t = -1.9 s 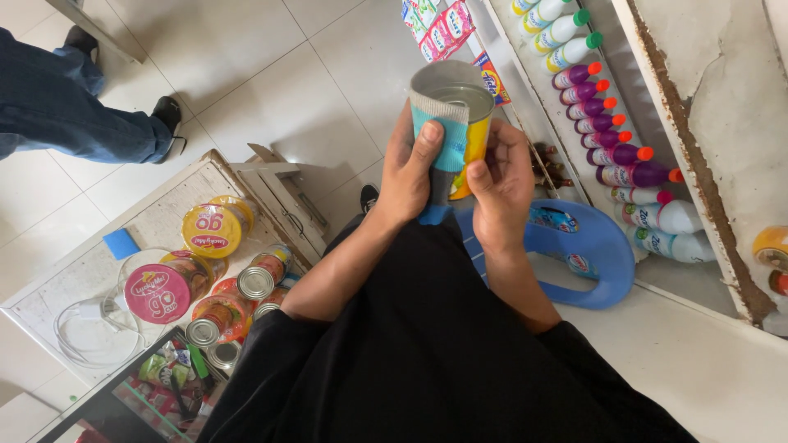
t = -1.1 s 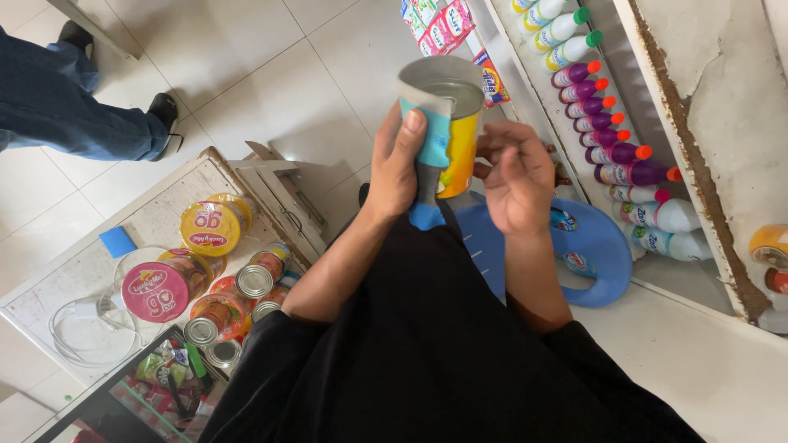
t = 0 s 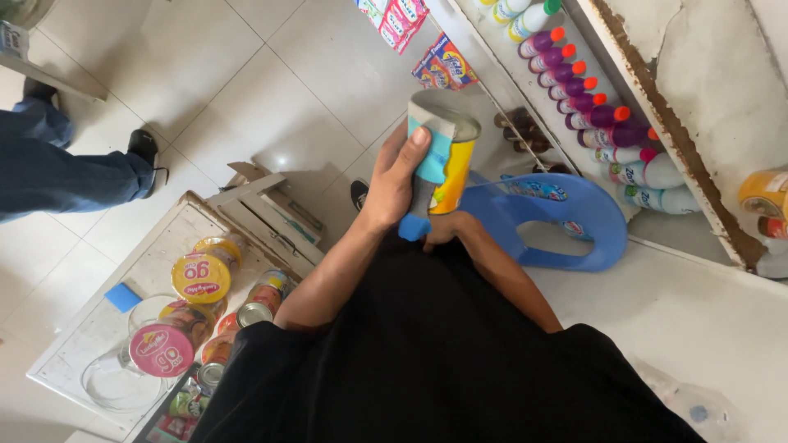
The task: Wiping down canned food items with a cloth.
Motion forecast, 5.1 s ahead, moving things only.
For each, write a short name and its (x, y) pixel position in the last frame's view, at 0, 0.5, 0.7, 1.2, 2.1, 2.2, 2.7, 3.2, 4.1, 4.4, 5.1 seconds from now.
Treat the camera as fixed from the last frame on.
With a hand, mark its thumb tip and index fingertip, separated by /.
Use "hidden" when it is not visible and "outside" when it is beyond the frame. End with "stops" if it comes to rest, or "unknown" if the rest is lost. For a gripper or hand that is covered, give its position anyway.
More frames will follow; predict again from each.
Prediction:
yellow corned beef can: (452, 160) (475, 125) (478, 122) (438, 139) (427, 145) (428, 138) (422, 135) (415, 134) (421, 139) stops
teal and grey sock cloth: (430, 159) (452, 124) (455, 122) (416, 140) (401, 152) (404, 147) (401, 147) (391, 147) stops
left hand: (435, 131)/(443, 149) (457, 88)/(462, 118) (456, 83)/(461, 114) (412, 101)/(427, 115) (402, 120)/(412, 101) (402, 121)/(412, 98) (386, 116)/(404, 103) (378, 116)/(395, 110) (390, 121)/(413, 104) (389, 122)/(405, 102) (380, 117)/(399, 128)
right hand: (420, 256)/(419, 239) (437, 238)/(438, 226) (437, 203)/(438, 184) (450, 161)/(468, 129) (419, 191)/(441, 137) (422, 183)/(445, 130) (419, 174)/(424, 127) (396, 187)/(420, 131) (415, 177)/(428, 128) (400, 184)/(426, 123) (410, 181)/(429, 126)

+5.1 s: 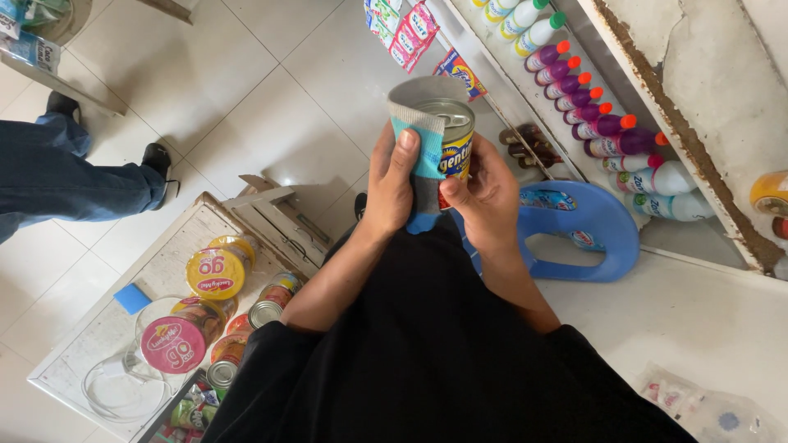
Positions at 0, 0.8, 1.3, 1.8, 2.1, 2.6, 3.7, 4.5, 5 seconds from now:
teal and grey sock cloth: (426, 155) (427, 159) (434, 158) (426, 154) (425, 159) (424, 159) (435, 169) (433, 165) (434, 162)
left hand: (415, 123)/(430, 135) (419, 129)/(434, 133) (423, 137)/(434, 122) (453, 150)/(446, 114) (468, 161)/(449, 113) (463, 155)/(447, 119) (445, 149)/(445, 125) (431, 143)/(434, 125) (439, 144)/(437, 128)
right hand: (436, 187)/(455, 134) (447, 182)/(448, 137) (449, 187)/(460, 149) (450, 182)/(462, 130) (436, 196)/(466, 134) (450, 178)/(461, 130) (458, 178)/(471, 127) (449, 185)/(461, 134) (431, 191)/(469, 128)

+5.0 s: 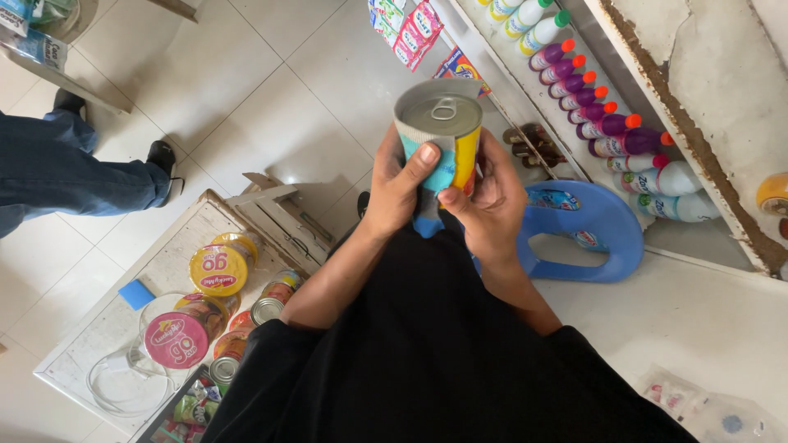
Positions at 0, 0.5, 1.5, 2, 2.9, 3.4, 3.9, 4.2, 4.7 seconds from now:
yellow corned beef can: (452, 141) (459, 141) (466, 145) (458, 139) (447, 142) (456, 144) (470, 141) stops
teal and grey sock cloth: (435, 164) (438, 169) (441, 171) (440, 168) (432, 171) (439, 172) (450, 174) (450, 175) (444, 166)
left hand: (439, 145)/(438, 130) (449, 150)/(447, 121) (451, 155)/(455, 107) (446, 156)/(441, 97) (436, 151)/(423, 82) (443, 143)/(444, 112) (451, 156)/(452, 119) (455, 159)/(455, 141) (441, 141)/(455, 128)
right hand: (432, 192)/(470, 130) (444, 186)/(486, 126) (458, 185)/(491, 128) (477, 176)/(472, 128) (462, 184)/(455, 152) (460, 183)/(461, 150) (473, 184)/(470, 152) (484, 185)/(479, 148) (495, 178)/(485, 130)

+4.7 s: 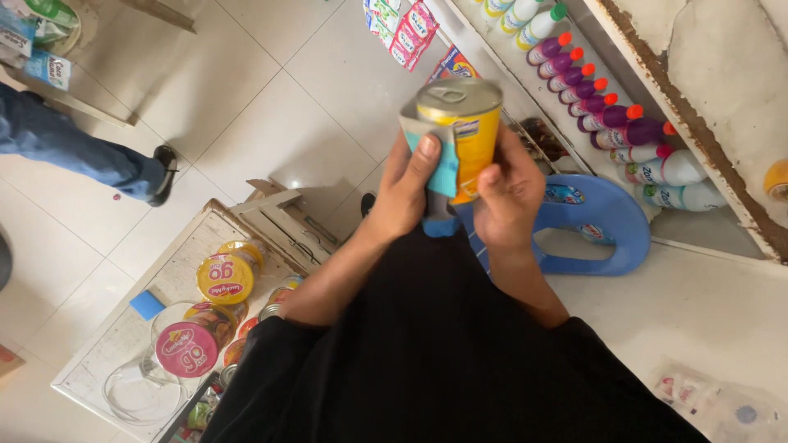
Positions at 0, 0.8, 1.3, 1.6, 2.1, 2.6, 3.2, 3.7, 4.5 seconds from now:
yellow corned beef can: (465, 137) (442, 142) (440, 150) (440, 137) (445, 141) (433, 136) (440, 142) (442, 148) (447, 146)
teal and grey sock cloth: (437, 160) (419, 158) (413, 162) (419, 164) (428, 174) stops
left hand: (433, 135)/(448, 121) (407, 134)/(416, 92) (409, 123)/(419, 99) (413, 125)/(422, 111) (420, 157)/(430, 122) (414, 146)/(414, 100) (420, 139)/(424, 105) (420, 136)/(429, 109) (427, 140)/(429, 106)
right hand: (489, 170)/(479, 122) (445, 173)/(456, 129) (467, 168)/(462, 124) (441, 180)/(463, 113) (468, 170)/(457, 121) (469, 156)/(450, 115) (488, 153)/(453, 124) (466, 176)/(448, 126) (450, 184)/(462, 129)

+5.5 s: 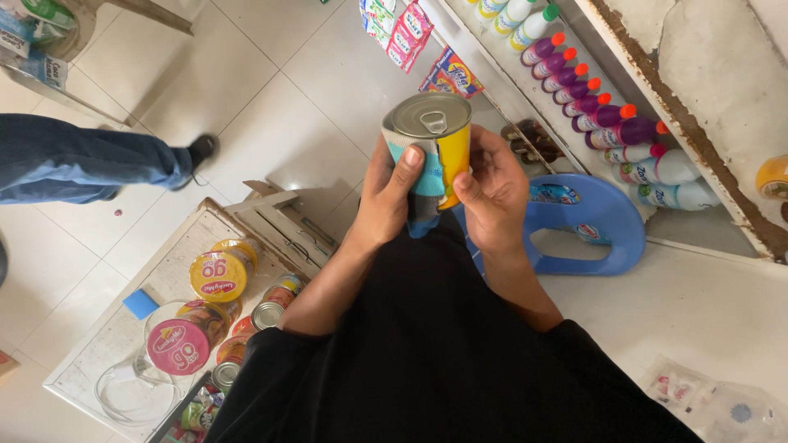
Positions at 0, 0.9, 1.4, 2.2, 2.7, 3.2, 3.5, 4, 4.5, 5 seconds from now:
yellow corned beef can: (442, 145) (442, 144) (442, 143) (440, 146) (443, 146) (444, 149) (447, 135) (443, 148) (447, 160) (447, 144)
left hand: (418, 146)/(425, 131) (418, 139)/(423, 138) (417, 138)/(425, 135) (410, 137)/(420, 108) (411, 126)/(424, 113) (412, 133)/(430, 106) (419, 144)/(430, 119) (417, 139)/(421, 99) (431, 135)/(437, 113) (418, 135)/(431, 121)
right hand: (455, 178)/(466, 129) (451, 177)/(463, 128) (451, 176)/(462, 128) (445, 179)/(457, 131) (455, 175)/(457, 130) (457, 179)/(459, 134) (438, 174)/(475, 123) (455, 180)/(465, 134) (492, 167)/(470, 136) (427, 190)/(458, 132)

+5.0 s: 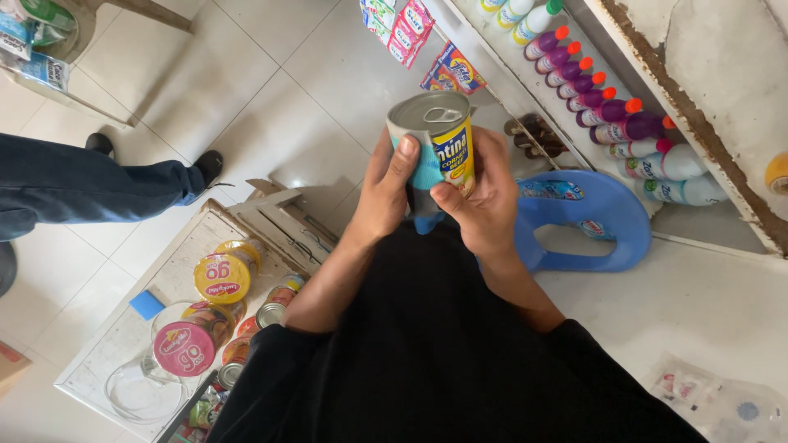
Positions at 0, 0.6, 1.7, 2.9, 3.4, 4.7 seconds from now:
left hand: (414, 134)/(427, 120) (417, 134)/(429, 124) (416, 130)/(434, 129) (432, 132)/(440, 117) (442, 133)/(445, 106) (433, 134)/(438, 107)
right hand: (424, 189)/(454, 130) (426, 204)/(466, 130) (446, 191)/(467, 133) (466, 161)/(459, 126) (466, 167)/(458, 130) (451, 169)/(453, 128)

